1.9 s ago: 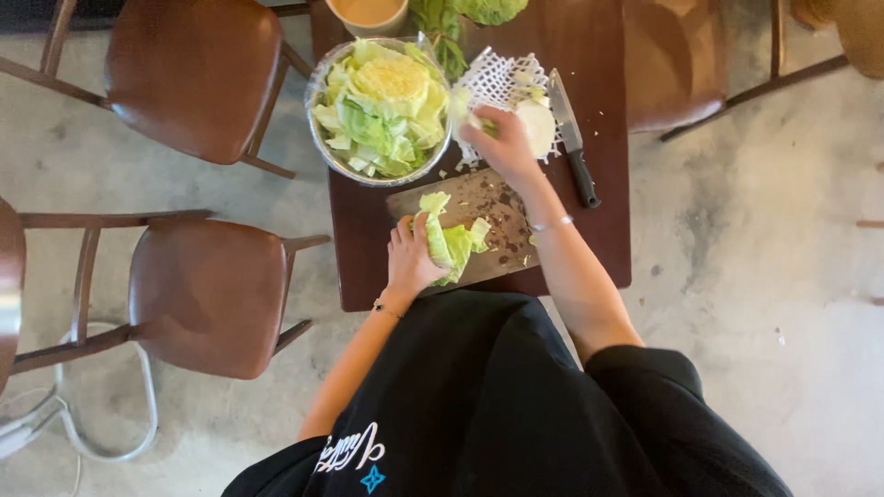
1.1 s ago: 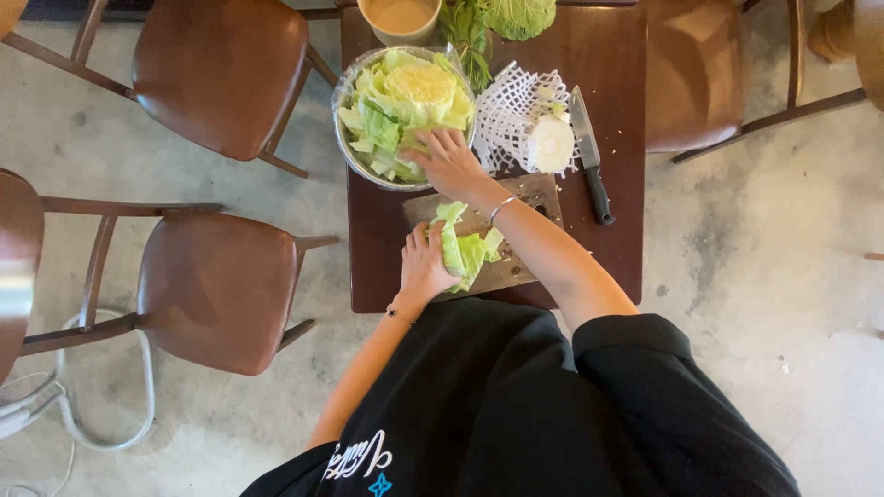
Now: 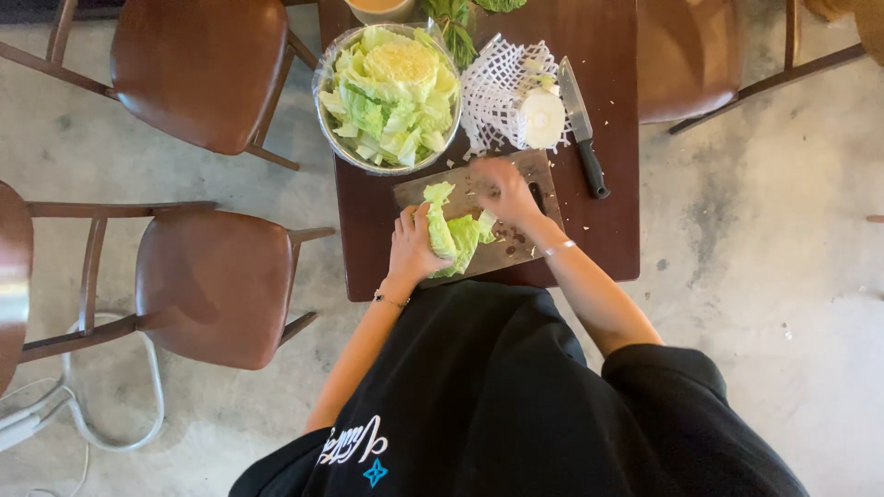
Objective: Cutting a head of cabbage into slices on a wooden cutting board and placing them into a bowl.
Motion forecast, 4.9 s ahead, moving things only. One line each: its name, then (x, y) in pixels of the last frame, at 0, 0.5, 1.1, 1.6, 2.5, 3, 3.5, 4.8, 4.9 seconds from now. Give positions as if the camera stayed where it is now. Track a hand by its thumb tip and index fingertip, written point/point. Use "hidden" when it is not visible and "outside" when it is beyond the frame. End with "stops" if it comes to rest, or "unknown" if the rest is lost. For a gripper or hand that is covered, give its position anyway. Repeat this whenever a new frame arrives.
cabbage chunk: (446, 235) (444, 236) (445, 236) (423, 223) (461, 230) (480, 228) (485, 205) (483, 194) (484, 194)
black-handled kitchen knife: (581, 130) (581, 130) (581, 130) (581, 130) (581, 130) (573, 128) (528, 200) (495, 216) (495, 216)
small cabbage leaf piece: (485, 225) (449, 143) (423, 137) hidden hidden hidden hidden hidden hidden
left hand: (449, 257)/(426, 204) (447, 260)/(423, 205) (450, 260)/(422, 202) (437, 238)/(408, 200) (469, 266)/(451, 204) (487, 259)/(466, 199) (494, 237)/(463, 169) (483, 233)/(461, 176) (483, 234)/(462, 178)
right hand: (480, 192)/(473, 169) (458, 156)/(456, 147) (445, 153)/(441, 138) (477, 236)/(478, 228) (482, 208)/(467, 211) (573, 171)/(597, 144) (533, 255)/(545, 245) (508, 268)/(518, 249) (509, 269)/(520, 251)

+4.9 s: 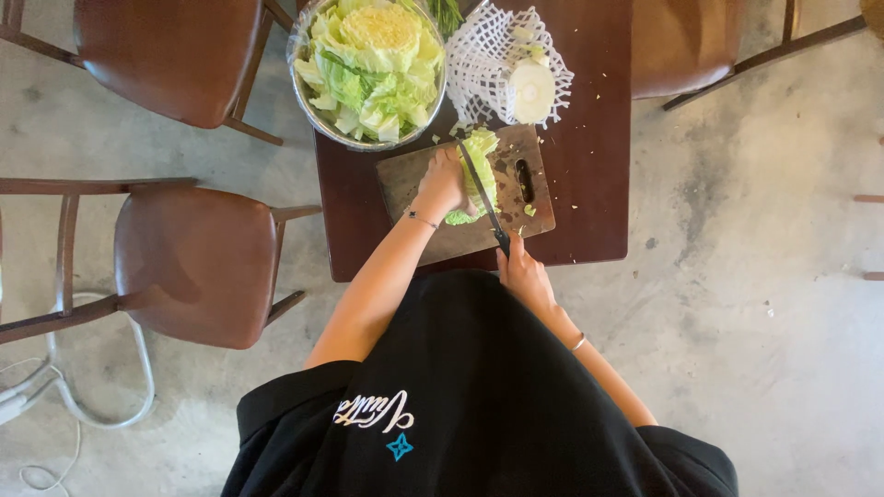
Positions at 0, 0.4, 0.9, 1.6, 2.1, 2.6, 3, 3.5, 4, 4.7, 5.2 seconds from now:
cabbage chunk: (474, 175) (470, 180) (458, 180) (456, 179) (446, 197) (424, 197) (426, 203) (438, 208) (437, 198) stops
black-handled kitchen knife: (485, 197) (482, 204) (460, 205) (459, 211) (452, 199) (464, 208) (460, 187) (448, 200) stops
left hand: (473, 216)/(450, 159) (474, 221)/(435, 151) (452, 209)/(426, 168) (453, 212)/(423, 172) (459, 220)/(423, 175) (435, 209)/(402, 187) (438, 215)/(399, 183) (453, 212)/(416, 169) stops
right hand: (500, 252)/(511, 233) (498, 256)/(513, 243) (470, 245)/(485, 236) (474, 249)/(488, 241) (464, 235)/(479, 221) (483, 251)/(497, 235) (473, 235)/(485, 225) (471, 246)/(481, 228) stops

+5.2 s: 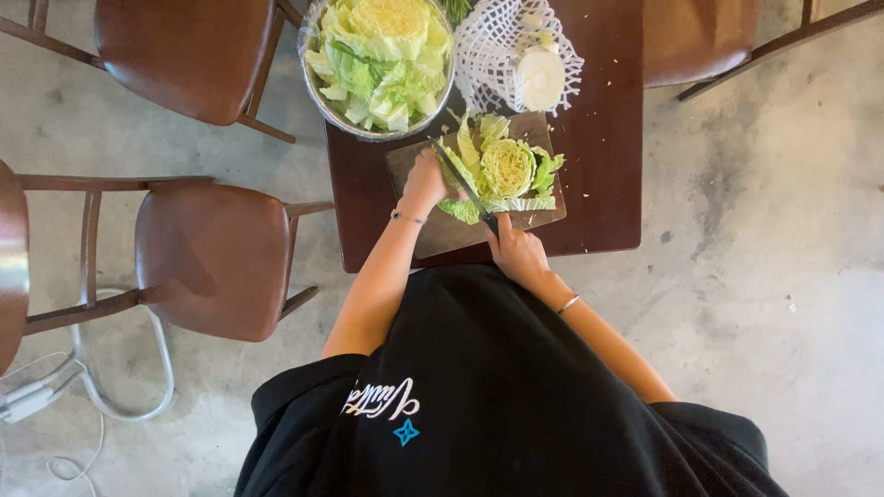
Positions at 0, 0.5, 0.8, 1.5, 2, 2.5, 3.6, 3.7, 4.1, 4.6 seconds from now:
cabbage chunk: (454, 191) (447, 184) (447, 187) (450, 185) (455, 174) (458, 171) (472, 176) stops
black-handled kitchen knife: (467, 188) (457, 194) (460, 200) (456, 197) (465, 209) (461, 202) (582, 117) stops
clear plastic bag: (377, 64) (377, 64) (377, 64) (377, 64) (377, 64) (377, 64) (377, 64) (377, 64) (375, 51) (361, 23)
left hand: (468, 202)/(430, 161) (452, 201)/(420, 171) (440, 192)/(419, 176) (427, 188)/(420, 175) (450, 211)/(425, 180) (445, 210)/(421, 180) (375, 110)/(359, 97) (371, 108)/(359, 97) (404, 134)/(357, 97) (405, 113)/(370, 105)
right hand: (489, 233)/(501, 220) (481, 236)/(493, 222) (475, 234)/(490, 219) (474, 233)/(489, 223) (469, 231)/(486, 216) (483, 242)/(500, 234) (426, 50)/(436, 21) (452, 12)/(454, 18) (448, 21)/(446, 46) (417, 2)/outside

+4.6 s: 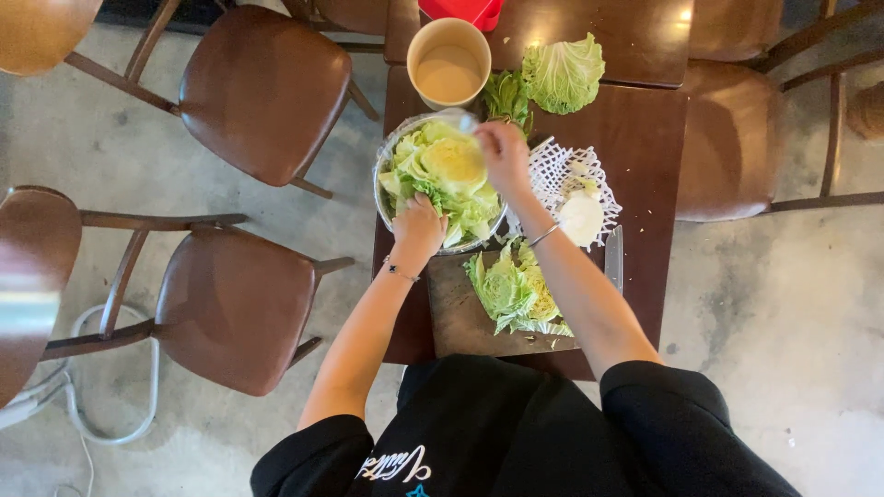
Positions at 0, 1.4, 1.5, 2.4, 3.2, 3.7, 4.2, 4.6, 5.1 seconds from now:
cabbage chunk: (500, 286) (500, 286) (500, 286) (500, 286) (512, 265) (544, 263) (413, 171) (421, 206) (437, 193)
clear plastic bag: (439, 179) (447, 192) (448, 199) (483, 196) (501, 189) (501, 187) (466, 181) (472, 176) (474, 179)
round cabbage slice: (539, 294) (539, 294) (539, 294) (539, 294) (535, 268) (550, 269) (416, 175) (422, 209) (439, 193)
left hand: (447, 216)/(416, 201) (371, 216)/(380, 217) (375, 224)/(382, 230) (409, 226)/(404, 225) (419, 223)/(410, 218) (418, 233)/(421, 231) (403, 224)/(398, 228) (404, 221)/(398, 218) (430, 233)/(407, 211)
right hand: (482, 135)/(480, 132) (441, 209)/(453, 185) (441, 206)/(452, 183) (508, 281)/(578, 243) (492, 283)/(523, 251) (528, 286)/(555, 249) (417, 211)/(398, 161) (428, 238)/(408, 204) (458, 200)/(448, 162)

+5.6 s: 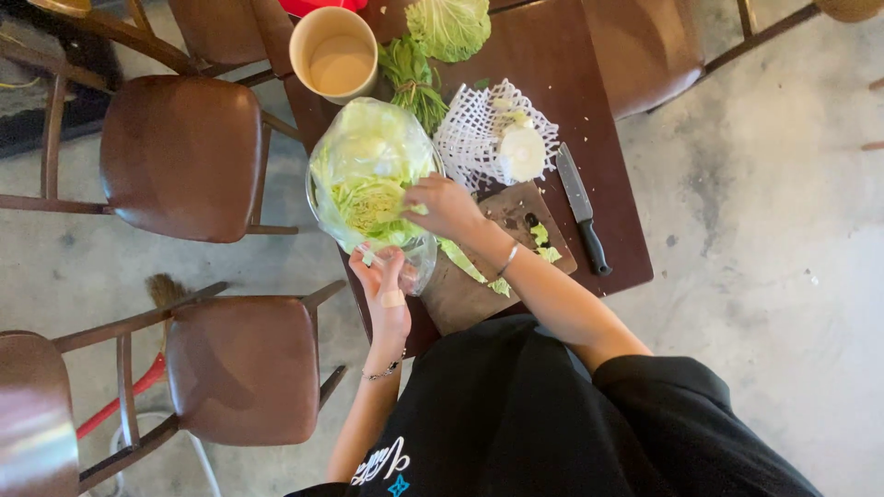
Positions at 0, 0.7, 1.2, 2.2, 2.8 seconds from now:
thin cabbage strips: (472, 265) (472, 265) (472, 265) (423, 204) (365, 216)
left hand: (397, 258)/(371, 244) (377, 265)/(350, 250) (381, 261)/(358, 247) (375, 272)/(353, 258) (367, 277)/(326, 249)
right hand: (404, 214)/(413, 204) (531, 234)/(540, 202) (533, 265)/(529, 253) (415, 207)/(414, 198) (364, 234)/(348, 223)

